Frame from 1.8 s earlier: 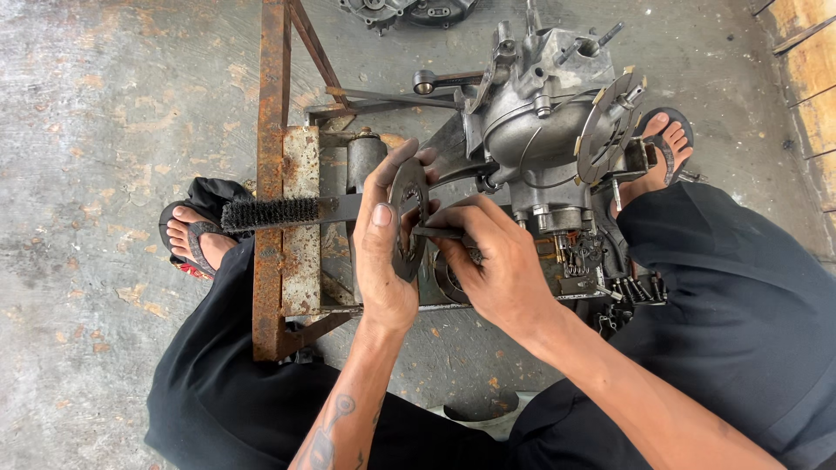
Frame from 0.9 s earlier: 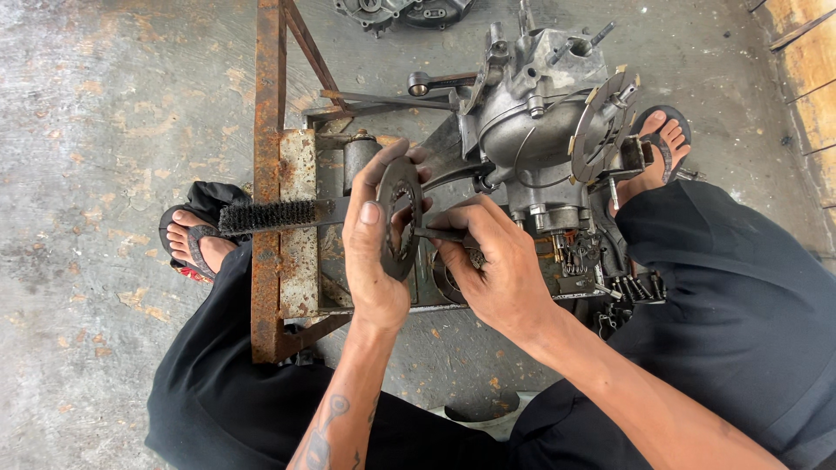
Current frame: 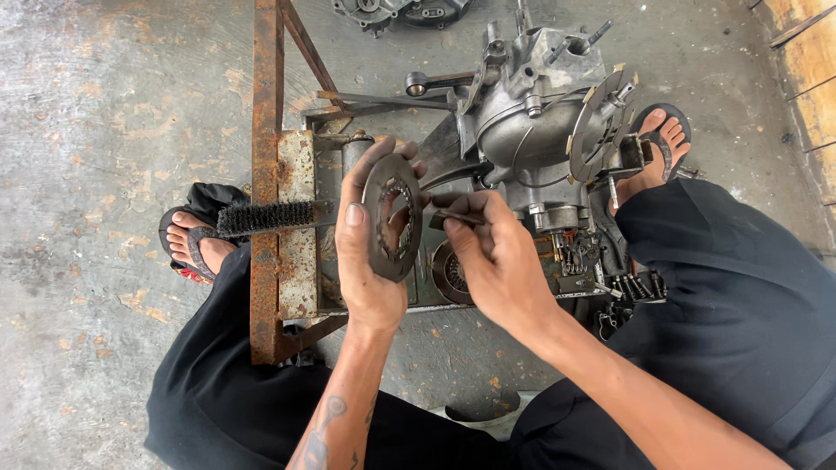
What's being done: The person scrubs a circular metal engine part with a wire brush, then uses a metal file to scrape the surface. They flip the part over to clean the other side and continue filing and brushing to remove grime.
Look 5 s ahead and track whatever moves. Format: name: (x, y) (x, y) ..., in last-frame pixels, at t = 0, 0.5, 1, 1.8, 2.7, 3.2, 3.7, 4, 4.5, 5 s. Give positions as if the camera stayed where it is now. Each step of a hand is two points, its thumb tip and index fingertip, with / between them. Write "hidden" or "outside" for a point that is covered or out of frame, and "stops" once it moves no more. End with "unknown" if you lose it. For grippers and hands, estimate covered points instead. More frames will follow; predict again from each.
small flat dark abrasive file: (455, 218) (464, 201) (442, 229) (431, 242) (432, 240) (432, 243) stops
left hand: (357, 216)/(389, 145) (377, 222)/(400, 140) (379, 212)/(405, 151) (372, 214)/(401, 155) (367, 211)/(393, 149) (366, 211)/(392, 149) (369, 211)/(397, 150) (369, 213)/(399, 150) (362, 208)/(393, 148) (368, 211)/(398, 148)
right hand: (450, 229)/(446, 217) (457, 202)/(446, 202) (431, 234)/(432, 221) (427, 241)/(421, 231) (428, 238)/(426, 228) (428, 246)/(426, 234) (421, 240)/(421, 232) (423, 243)/(418, 235) stops

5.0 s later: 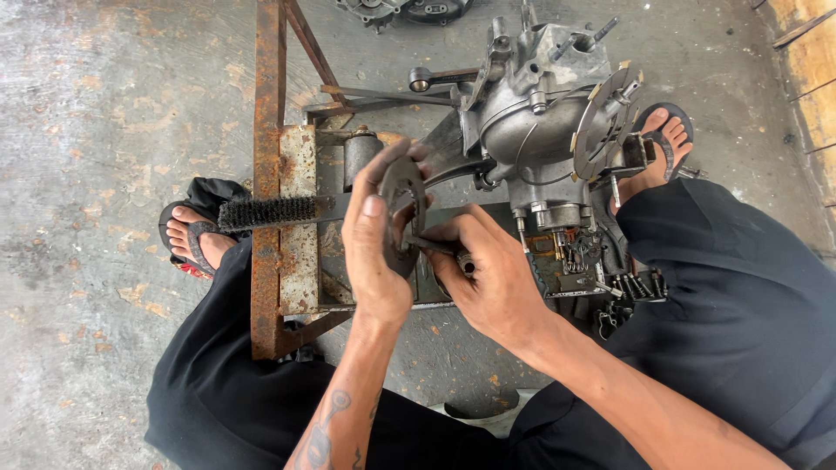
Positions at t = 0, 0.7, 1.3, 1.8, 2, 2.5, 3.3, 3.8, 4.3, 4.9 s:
small flat dark abrasive file: (434, 244) (467, 203) (442, 229) (429, 237) (432, 235) (458, 210) (426, 237) (430, 233) (437, 220) (477, 191)
left hand: (373, 206)/(403, 143) (394, 216)/(417, 139) (389, 207)/(413, 145) (380, 204)/(406, 149) (386, 203)/(409, 148) (391, 205)/(417, 144) (379, 204)/(409, 147) (376, 205)/(406, 149) (402, 205)/(421, 141) (385, 221)/(403, 135)
right hand: (425, 245)/(423, 235) (462, 206)/(449, 204) (436, 231)/(437, 218) (435, 236)/(425, 224) (424, 237)/(418, 226) (450, 218)/(439, 214) (436, 236)/(426, 226) (428, 232)/(420, 222) (438, 229)/(424, 225) (467, 194)/(449, 185)

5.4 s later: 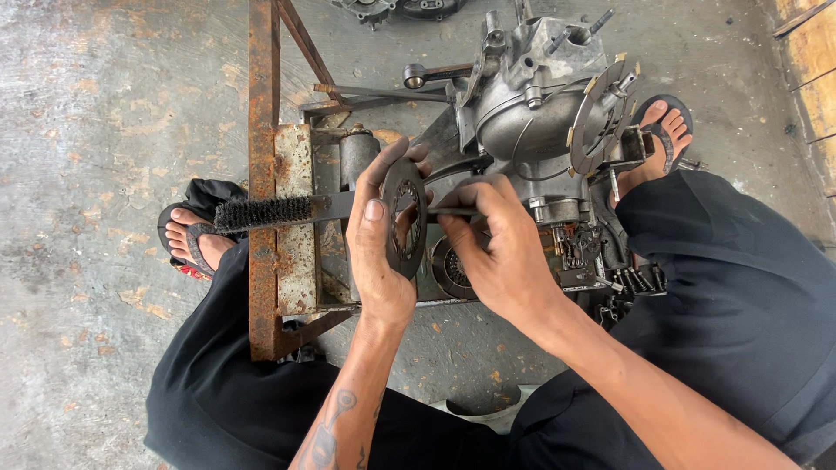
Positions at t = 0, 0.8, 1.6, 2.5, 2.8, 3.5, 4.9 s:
small flat dark abrasive file: (453, 211) (445, 215) (427, 233) (426, 239) (428, 238) (425, 240) (462, 201)
left hand: (377, 207)/(401, 144) (353, 199)/(389, 137) (383, 205)/(412, 152) (372, 202)/(400, 148) (373, 202)/(404, 146) (381, 201)/(409, 146) (376, 206)/(400, 137)
right hand: (445, 214)/(443, 205) (441, 217)/(437, 206) (425, 235)/(417, 221) (422, 241)/(418, 230) (424, 239)/(420, 227) (418, 238)/(418, 231) (461, 204)/(447, 201)

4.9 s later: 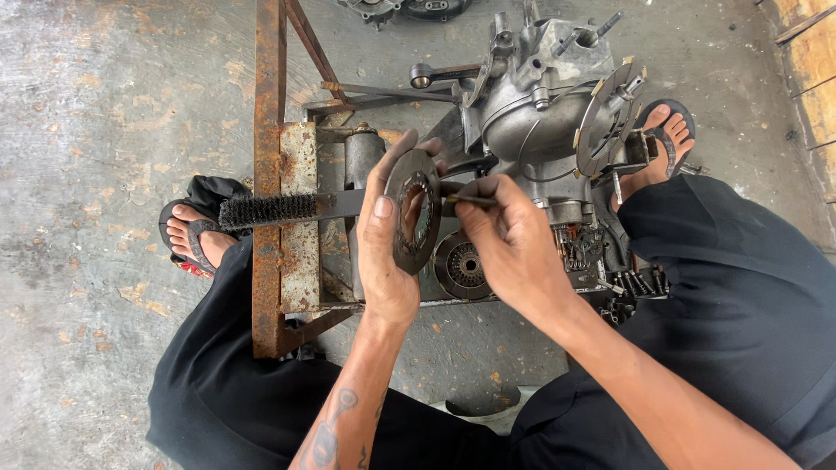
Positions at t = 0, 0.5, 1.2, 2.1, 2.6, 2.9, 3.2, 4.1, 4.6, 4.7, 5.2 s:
small flat dark abrasive file: (469, 201) (440, 232) (439, 232) (435, 239) (439, 235) (433, 242) (435, 244) (470, 204) (441, 234) stops
left hand: (386, 205)/(410, 136) (385, 203)/(413, 145) (377, 198)/(408, 142) (378, 202)/(408, 148) (365, 199)/(396, 141) (384, 202)/(410, 146) (372, 201)/(397, 141) (382, 207)/(416, 145) (375, 201)/(406, 144) stops
right hand: (468, 204)/(454, 202) (433, 233)/(430, 220) (432, 232)/(428, 222) (425, 240)/(425, 233) (430, 235)/(434, 228) (421, 239)/(423, 234) (428, 243)/(430, 238) (461, 207)/(450, 205) (431, 239)/(431, 226) stops

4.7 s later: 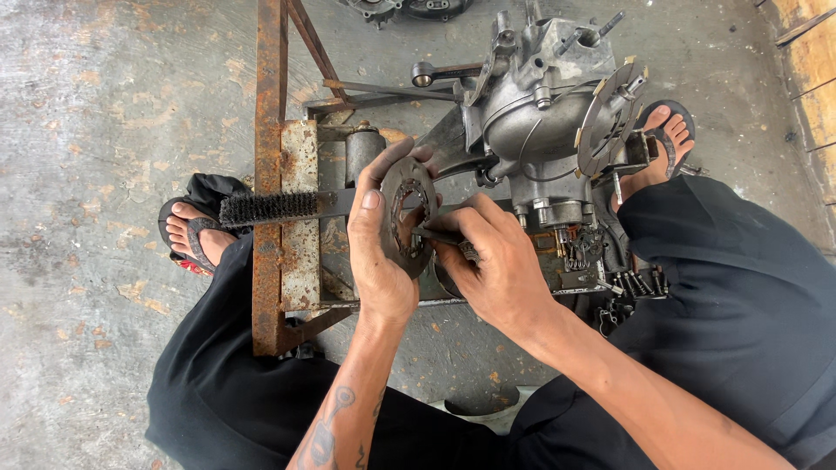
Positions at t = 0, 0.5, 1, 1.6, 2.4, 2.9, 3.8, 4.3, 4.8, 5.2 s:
toothed metal clutch plate: (409, 217) (407, 217) (398, 214) (422, 220) (414, 208) (425, 206) (423, 217) (421, 215) (411, 213) (421, 217)
small flat dark abrasive file: (441, 235) (437, 234) (441, 230) (437, 241) (472, 203) (486, 188) (443, 230) (443, 231) (445, 230) (440, 238)
left hand: (373, 196)/(405, 142) (378, 198)/(408, 144) (362, 194)/(395, 140) (393, 203)/(424, 152) (362, 187)/(415, 135) (382, 193)/(424, 134) (398, 200)/(423, 146) (392, 198)/(423, 141) (385, 194)/(412, 140) (398, 202)/(424, 145)
right hand: (432, 239)/(432, 227) (430, 238)/(428, 229) (434, 231)/(437, 224) (428, 240)/(428, 233) (463, 208)/(467, 217) (479, 193)/(474, 191) (432, 236)/(437, 223) (432, 236)/(437, 223) (431, 231)/(436, 221) (433, 241)/(437, 230)

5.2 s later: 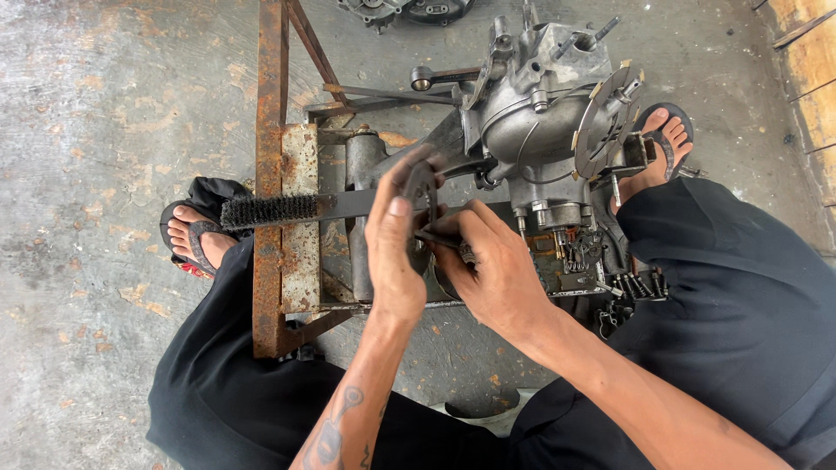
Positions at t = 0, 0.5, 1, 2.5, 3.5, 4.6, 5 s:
toothed metal clutch plate: (421, 218) (400, 211) (418, 214) (422, 220) (408, 215) stops
small flat dark abrasive file: (439, 239) (449, 234) (461, 215) (439, 237) (439, 238) (459, 215) (465, 211)
left hand: (397, 203)/(423, 148) (370, 201)/(395, 140) (391, 213)/(413, 143) (393, 207)/(422, 151) (382, 201)/(408, 146) (382, 210)/(404, 146) (386, 211)/(403, 143)
right hand: (432, 242)/(437, 231) (440, 234)/(440, 226) (447, 216)/(437, 216) (431, 241)/(432, 227) (428, 238)/(428, 228) (459, 228)/(446, 225) (453, 213)/(442, 215)

